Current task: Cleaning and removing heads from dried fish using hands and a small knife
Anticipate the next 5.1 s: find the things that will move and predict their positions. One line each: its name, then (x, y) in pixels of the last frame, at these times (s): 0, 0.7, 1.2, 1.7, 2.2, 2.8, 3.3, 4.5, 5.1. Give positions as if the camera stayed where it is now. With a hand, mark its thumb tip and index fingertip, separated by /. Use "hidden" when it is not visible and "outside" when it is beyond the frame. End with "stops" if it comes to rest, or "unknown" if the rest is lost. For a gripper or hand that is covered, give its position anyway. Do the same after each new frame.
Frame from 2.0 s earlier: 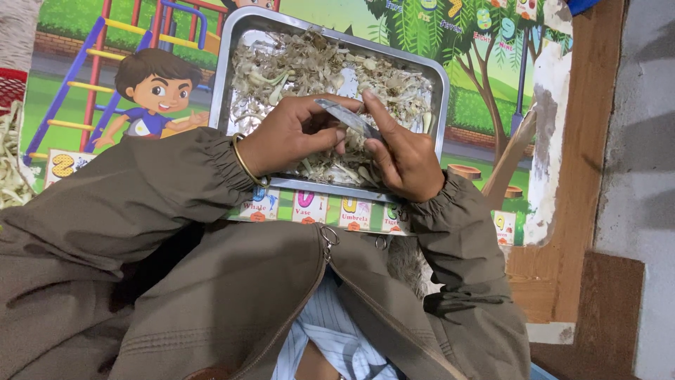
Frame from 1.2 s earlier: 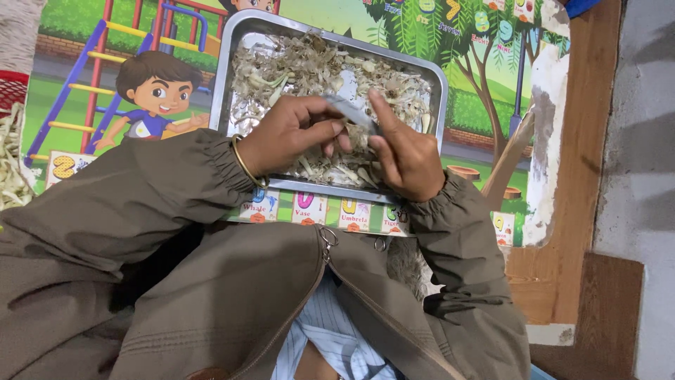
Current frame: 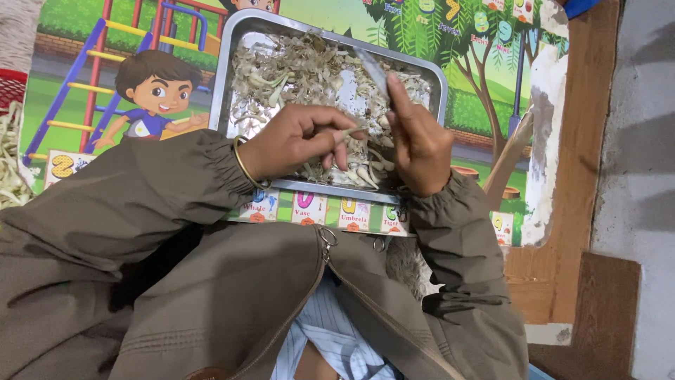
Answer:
small knife with yellow handle: (388, 95) (370, 121) (369, 137) (363, 125) (364, 130) (364, 123) (364, 124) (368, 133) (367, 136)
small pale dried fish: (348, 132) (340, 118) (344, 114) (338, 120) (342, 122) (340, 119) (338, 117) (340, 125) (343, 116)
left hand: (343, 131)/(366, 127) (339, 125)/(360, 113) (337, 125)/(359, 108) (336, 124)/(358, 112) (336, 125)/(359, 108) (341, 125)/(357, 118) (342, 122)/(355, 120) (335, 125)/(356, 105) (333, 121)/(353, 107)
right hand: (388, 118)/(385, 86) (369, 134)/(366, 95) (361, 144)/(357, 103) (365, 140)/(356, 105) (362, 140)/(355, 101) (366, 137)/(356, 101) (368, 138)/(359, 103) (366, 143)/(358, 104) (359, 143)/(355, 100)

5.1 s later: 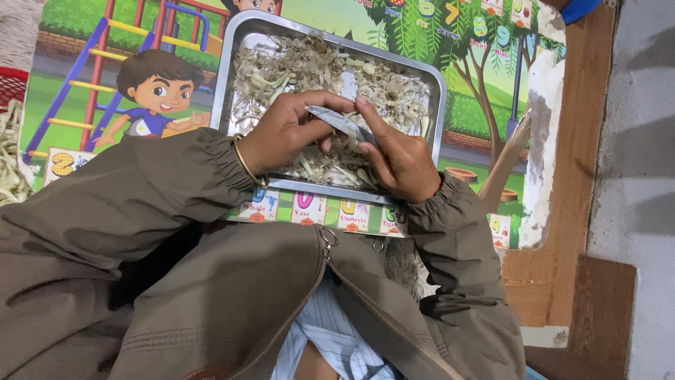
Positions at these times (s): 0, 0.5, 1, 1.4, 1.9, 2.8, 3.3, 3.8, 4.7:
small knife with yellow handle: (368, 137) (373, 128) (364, 123) (369, 135) (364, 126) (366, 128) (372, 141) (364, 127) (364, 122)

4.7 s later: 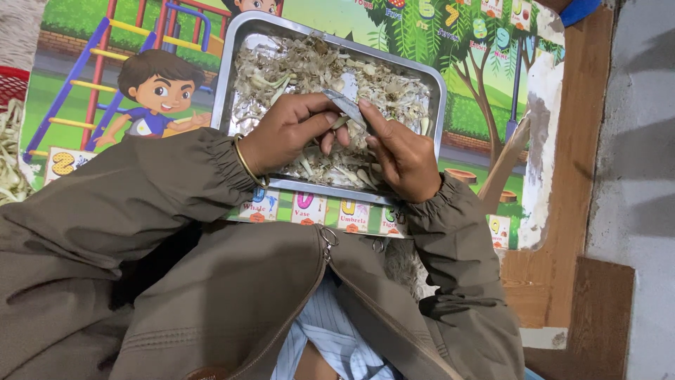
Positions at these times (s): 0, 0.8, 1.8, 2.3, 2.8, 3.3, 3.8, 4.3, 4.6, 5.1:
small knife with yellow handle: (365, 122) (368, 121) (373, 140) (376, 138) (369, 127) (372, 140) (374, 139) (371, 128) (371, 135) (373, 136)
small pale dried fish: (341, 121) (346, 120) (351, 108) (351, 108) (346, 121) (354, 110) (353, 110) (346, 124) (355, 109) (355, 109)
left hand: (337, 114)/(360, 110) (342, 122)/(357, 108) (337, 120)/(355, 103) (337, 120)/(358, 105) (341, 129)/(359, 106) (340, 133)/(360, 103) (341, 131)/(358, 106) (346, 134)/(358, 106) (343, 135)/(355, 107) (340, 134)/(354, 106)
right hand: (369, 138)/(360, 105) (372, 136)/(365, 102) (364, 145)/(371, 100) (368, 145)/(378, 97) (366, 140)/(364, 101) stops

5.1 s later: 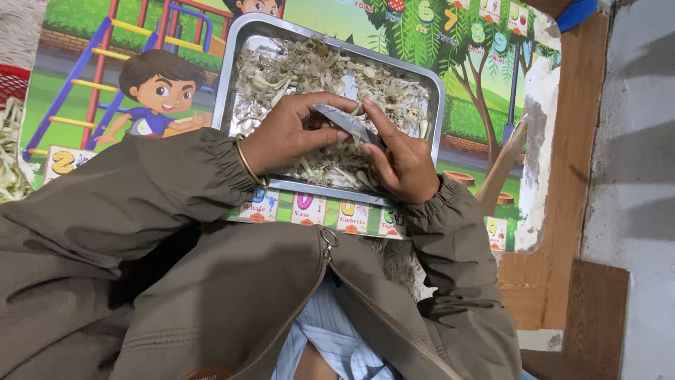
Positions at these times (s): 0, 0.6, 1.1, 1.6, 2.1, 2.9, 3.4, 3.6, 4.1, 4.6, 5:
small pale dried fish: (355, 111) (346, 122) (345, 123) (345, 122) (343, 120) (340, 128) (350, 118) (344, 121) (353, 114) (341, 121) (343, 124)
right hand: (367, 147)/(368, 103) (374, 139)/(376, 99) (372, 138)/(369, 99) (373, 141)/(368, 104) (372, 138)/(365, 105) (369, 148)/(359, 117) (365, 146)/(365, 103) stops

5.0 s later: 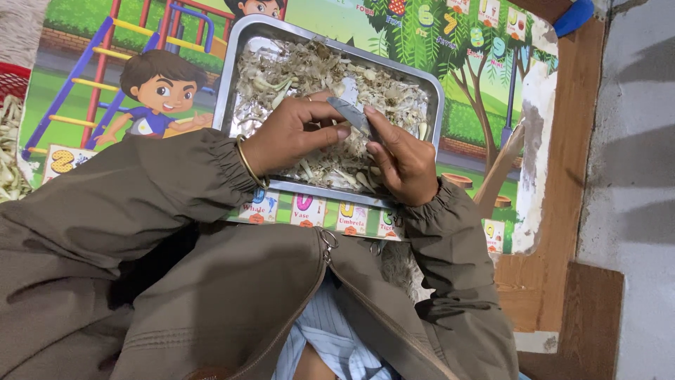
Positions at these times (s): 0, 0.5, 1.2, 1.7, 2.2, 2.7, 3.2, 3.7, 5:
small knife with yellow handle: (369, 130) (370, 144) (370, 129) (361, 139) (368, 130) (371, 143) (371, 142) (374, 142) (375, 136)
left hand: (349, 132)/(359, 121) (337, 139)/(357, 115) (350, 137)/(360, 120) (343, 139)/(360, 117) (350, 140)/(360, 125) (345, 142)/(358, 122) (346, 141)/(358, 124) (350, 143)/(359, 124) (343, 134)/(358, 129)

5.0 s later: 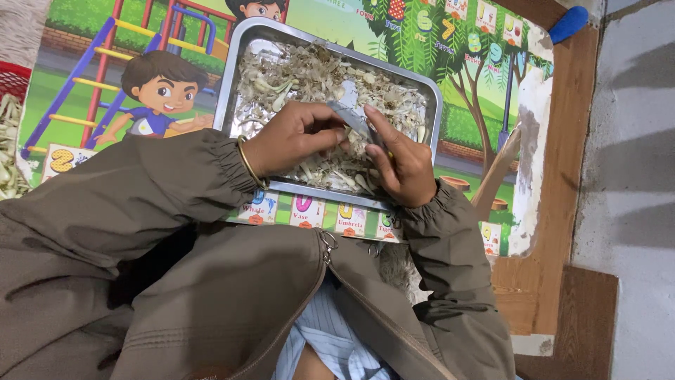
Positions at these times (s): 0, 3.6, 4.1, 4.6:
small knife with yellow handle: (376, 138) (396, 168) stops
small pale dried fish: (347, 130) (346, 118) (349, 113) (350, 112)
left hand: (343, 137)/(359, 131) (340, 123)/(355, 108) (345, 119)/(356, 104) (347, 121)/(359, 103)

